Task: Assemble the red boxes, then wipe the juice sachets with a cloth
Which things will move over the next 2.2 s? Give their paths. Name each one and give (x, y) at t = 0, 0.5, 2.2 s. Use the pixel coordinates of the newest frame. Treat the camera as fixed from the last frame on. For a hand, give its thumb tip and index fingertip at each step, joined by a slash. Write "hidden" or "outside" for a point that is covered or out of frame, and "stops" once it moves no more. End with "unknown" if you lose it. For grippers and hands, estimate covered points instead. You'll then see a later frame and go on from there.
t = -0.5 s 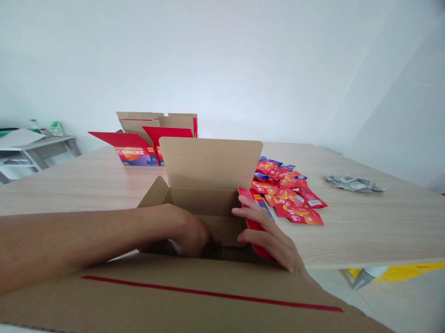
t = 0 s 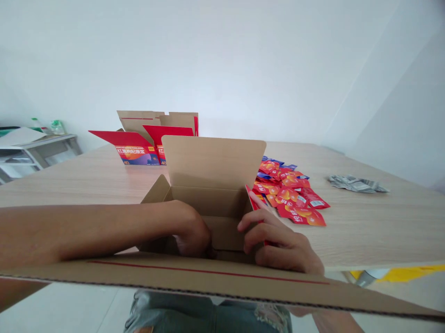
red cardboard box: (205, 231) (208, 228) (216, 208)
left hand: (191, 266)/(209, 272) (210, 194)/(212, 186) (170, 256)/(188, 228)
right hand: (254, 268)/(266, 280) (245, 261)/(267, 275) (238, 194)/(246, 189)

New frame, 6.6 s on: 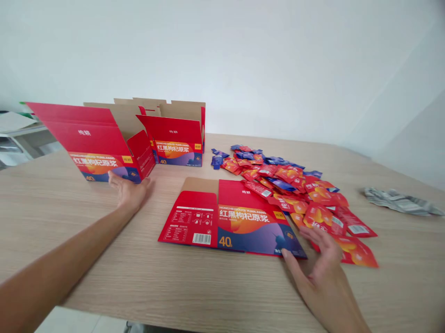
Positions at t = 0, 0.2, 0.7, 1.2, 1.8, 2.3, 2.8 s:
red cardboard box: (229, 220) (229, 220) (214, 232) (180, 237) (185, 241) (210, 231) (204, 292)
left hand: (151, 178)/(111, 172) (160, 194)/(135, 180) (165, 216)/(157, 201) (133, 211)/(124, 189) (126, 204)/(118, 193) unknown
right hand: (286, 246)/(305, 226) (283, 243)/(293, 228) (261, 241)/(276, 220) (251, 247)/(259, 219) (245, 272)/(260, 238) (251, 289)/(273, 240) (292, 315)/(292, 237)

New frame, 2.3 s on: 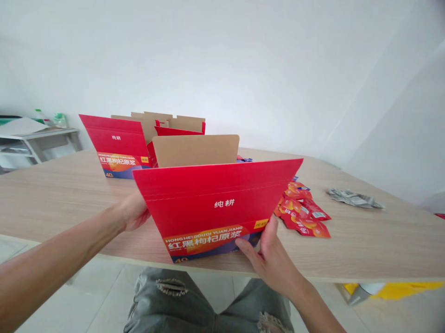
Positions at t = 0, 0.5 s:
red cardboard box: (212, 203) (211, 224)
right hand: (238, 234)/(253, 209) (258, 234)/(259, 195)

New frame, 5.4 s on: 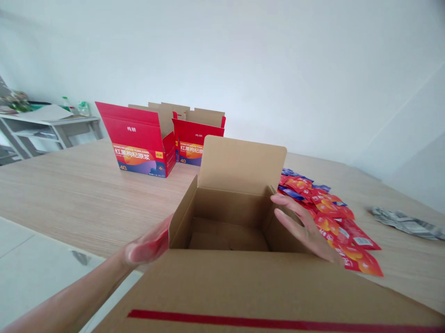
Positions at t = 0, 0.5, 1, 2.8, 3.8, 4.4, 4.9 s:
red cardboard box: hidden (237, 226) (226, 199) (189, 153) (193, 149) stops
pile of red and blue juice sachets: (323, 213) (323, 213) (323, 213) (323, 213) (323, 213) (298, 198) (287, 198)

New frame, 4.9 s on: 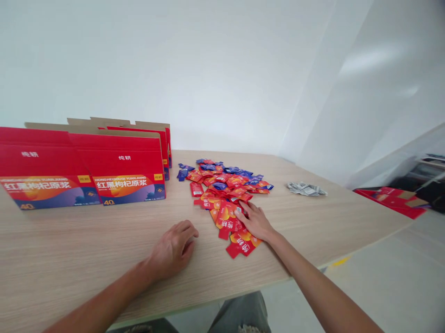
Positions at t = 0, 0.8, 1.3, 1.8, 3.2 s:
red cardboard box: (42, 169) (42, 169) (44, 170) (46, 167) (66, 161)
red cardboard box: (125, 168) (125, 168) (132, 170) (130, 168) (141, 161)
left hand: (188, 242)/(197, 241) (206, 266)/(211, 228) (114, 203)/(33, 202) (130, 192)/(69, 184) (126, 188)/(80, 174)
right hand: (235, 211)/(239, 202) (245, 210)/(247, 206) (248, 213)/(254, 208) (247, 216)/(256, 208) (116, 210)/(133, 191)

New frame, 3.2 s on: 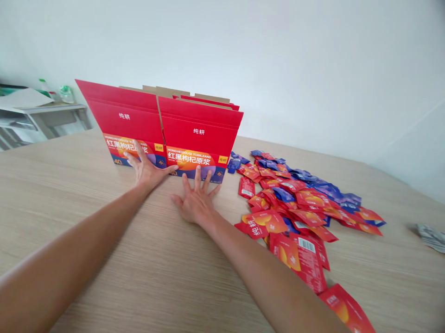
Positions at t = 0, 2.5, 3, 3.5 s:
red cardboard box: (129, 130) (146, 121) stops
red cardboard box: (198, 142) (201, 131) stops
grey striped cloth: (432, 237) (432, 237) (430, 224) (427, 204)
left hand: (177, 169)/(139, 145) (234, 205)/(224, 186) (236, 201)/(225, 184) (235, 200)/(228, 181)
right hand: (167, 194)/(184, 174) (416, 225)/outside unknown

